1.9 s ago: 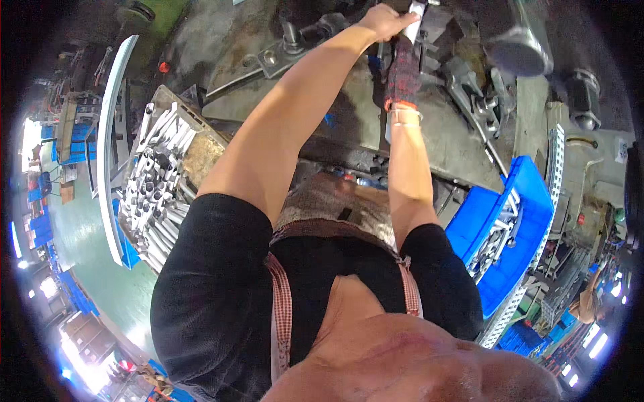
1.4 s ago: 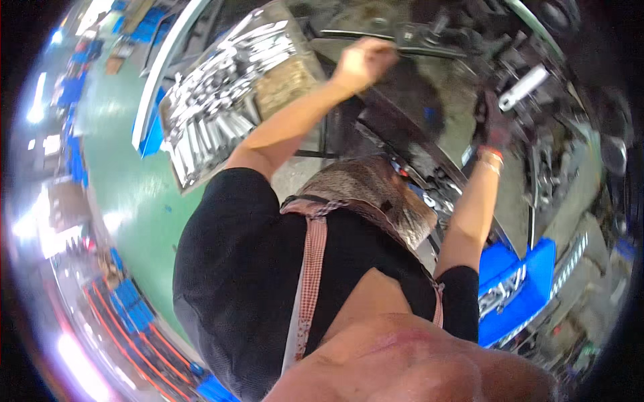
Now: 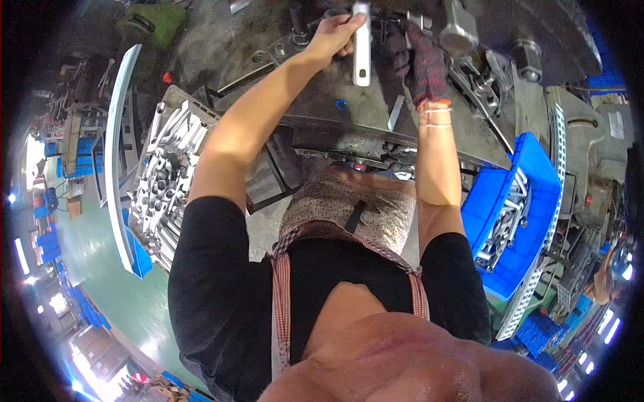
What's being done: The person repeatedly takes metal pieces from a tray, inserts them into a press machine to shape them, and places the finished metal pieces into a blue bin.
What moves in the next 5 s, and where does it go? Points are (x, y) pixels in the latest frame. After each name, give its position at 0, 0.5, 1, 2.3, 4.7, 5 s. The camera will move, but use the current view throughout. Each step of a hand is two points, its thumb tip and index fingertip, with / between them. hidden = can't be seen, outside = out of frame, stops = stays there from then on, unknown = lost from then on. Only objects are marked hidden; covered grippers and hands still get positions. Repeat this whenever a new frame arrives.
silver metal tube piece: (416, 22) (531, 208) hidden hidden hidden hidden
silver metal tube piece: (361, 44) (435, 38) (423, 20) (397, 25) hidden hidden
silver metal tube piece: hidden hidden hidden hidden (426, 27) (417, 17)
left hand: (376, 20)/(375, 30) (436, 9)/(429, 24) (421, 2)/(407, 16) (363, 43)/(357, 31) (420, 6)/(406, 21) (415, 8)/(395, 17)
right hand: (434, 30)/(414, 36) (518, 153)/(523, 155) (411, 26)/(396, 27) (382, 54)/(383, 58) (404, 41)/(406, 33) (403, 42)/(404, 31)

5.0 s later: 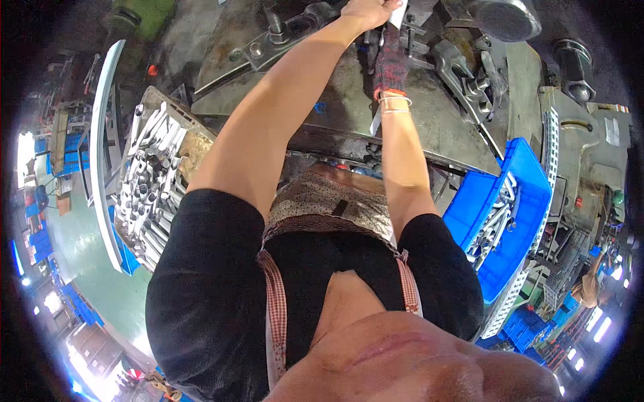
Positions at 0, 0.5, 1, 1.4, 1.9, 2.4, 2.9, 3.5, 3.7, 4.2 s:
silver metal tube piece: (399, 14) (375, 36) (375, 36) (375, 36) (397, 26) (523, 227) hidden hidden hidden hidden
silver metal tube piece: hidden hidden hidden (181, 162) (280, 53) (422, 32) (393, 17) (396, 22) (399, 22) (396, 14)
left hand: (399, 3)/(377, 12) (293, 80)/(290, 72) (193, 189)/(189, 199) (176, 148)/(182, 158) (279, 34)/(289, 46) (404, 6)/(398, 16) outside/(384, 7) (401, 5)/(378, 13) (406, 9)/(382, 18) (394, 12)/(378, 11)
right hand: (384, 39)/(387, 28) (378, 67)/(377, 69) (381, 67)/(382, 69) (388, 55)/(384, 54) (421, 37)/(412, 31) (514, 160)/(509, 160) (382, 32)/(390, 23) (383, 40)/(382, 28) (383, 41)/(386, 32) (379, 40)/(376, 40)

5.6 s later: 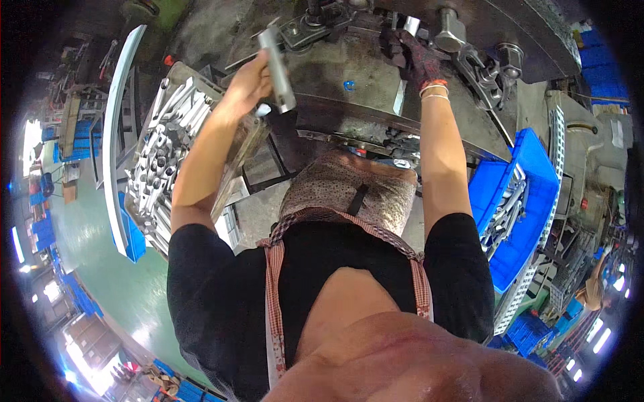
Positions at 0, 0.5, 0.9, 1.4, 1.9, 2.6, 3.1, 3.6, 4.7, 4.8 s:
silver metal tube piece: (411, 27) (467, 23) (528, 173) hidden hidden hidden hidden hidden hidden hidden
silver metal tube piece: (276, 69) (408, 23) (400, 19) (423, 5) outside (410, 14) (423, 13) (427, 2) outside outside
left hand: (263, 50)/(278, 63) outside/(411, 12) outside/(411, 5) outside/(405, 7) (421, 3)/(402, 6) outside/(394, 1) outside (430, 11)/(416, 12) (429, 8)/(408, 10) (424, 6)/(403, 8)
right hand: (404, 37)/(393, 36) (477, 27)/(465, 26) (525, 141)/(518, 134) (406, 19)/(399, 11) (402, 29)/(403, 27) (390, 85)/(389, 79) (394, 88)/(397, 77) (419, 22)/(403, 19) outside (285, 1)/(278, 2)

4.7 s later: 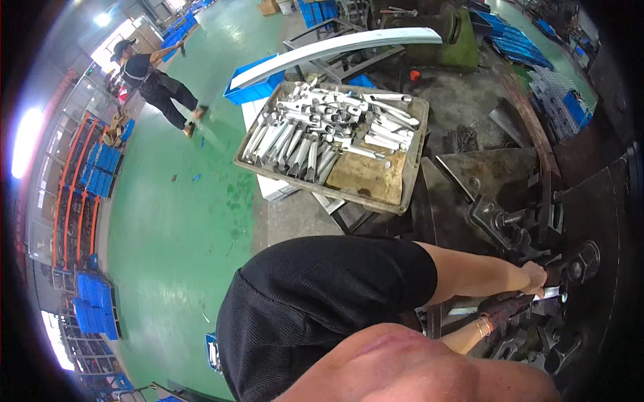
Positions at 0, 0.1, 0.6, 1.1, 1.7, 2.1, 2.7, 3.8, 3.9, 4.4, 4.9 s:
silver metal tube piece: (546, 293) (547, 289) (541, 283) (539, 300) (528, 296) (528, 296) (528, 296) (528, 296) (533, 296) (529, 376) (463, 381)
left hand: (541, 300)/(533, 285) (541, 297)/(534, 280) (528, 283)/(527, 281) (543, 280)/(548, 282) (474, 255)/(491, 242) (251, 133)/(238, 126) (275, 133)/(256, 131) (334, 146)/(316, 124) (375, 179)/(376, 154) (359, 147)/(362, 141) (501, 247)/(504, 243)
right hand: (518, 196)/(515, 188) (511, 184)/(508, 176) (523, 281)/(523, 272) (522, 293)/(530, 284) (516, 289)/(514, 287) (488, 304)/(487, 299) (498, 314)/(497, 303) (526, 287)/(519, 276) (522, 296)/(516, 292) (514, 375)/(519, 366) (454, 387)/(461, 380)

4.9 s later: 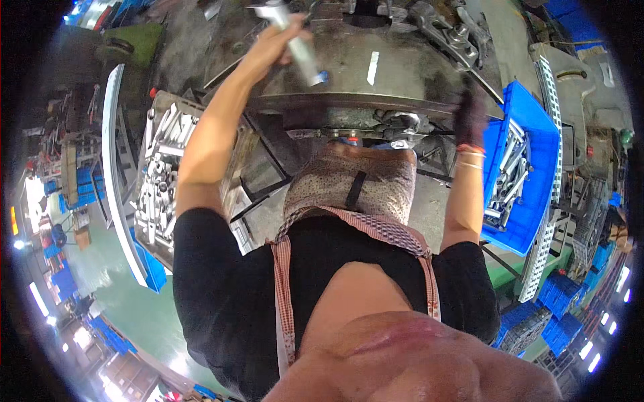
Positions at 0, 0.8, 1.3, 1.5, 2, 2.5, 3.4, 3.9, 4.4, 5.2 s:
silver metal tube piece: (296, 42) outside outside outside outside outside outside hidden hidden hidden
silver metal tube piece: hidden hidden hidden hidden hidden hidden (203, 90) (360, 0) outside outside
left hand: (304, 24)/(307, 20) outside outside outside outside (204, 103)/(204, 106) (192, 87)/(200, 90) outside outside outside
right hand: (476, 94)/(470, 85) outside (370, 10)/outside (377, 15)/(378, 9) (377, 7)/(376, 8) (385, 35)/(383, 34) (377, 24)/(373, 16) outside (429, 47)/(422, 46) (378, 9)/(373, 5)

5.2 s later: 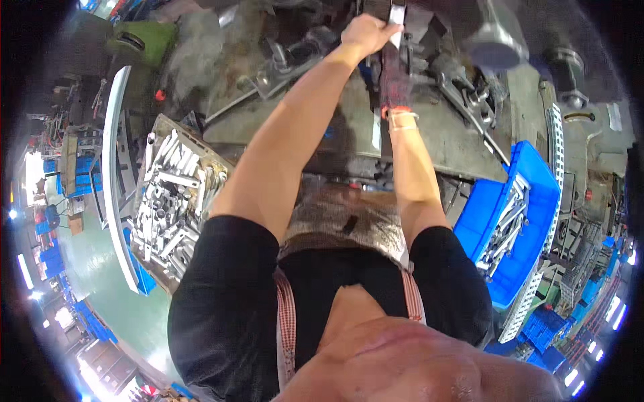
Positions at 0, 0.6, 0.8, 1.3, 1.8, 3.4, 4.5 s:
silver metal tube piece: (395, 25) (337, 83) (337, 83) (337, 83) (403, 72) hidden hidden
silver metal tube piece: hidden hidden hidden (191, 196) (302, 81) (381, 34) (387, 33)
left hand: (392, 27)/(374, 24) (200, 157)/(203, 164) (205, 152)/(206, 156) (189, 196)/(184, 197) (298, 51)/(312, 57) (383, 14)/(364, 26) (208, 194)/(197, 191)
right hand: (378, 50)/(372, 43) (375, 79)/(375, 76) (388, 84)/(390, 81) (364, 77)/(369, 73) (397, 57)/(398, 58) (376, 58)/(373, 41) (370, 76)/(371, 78)

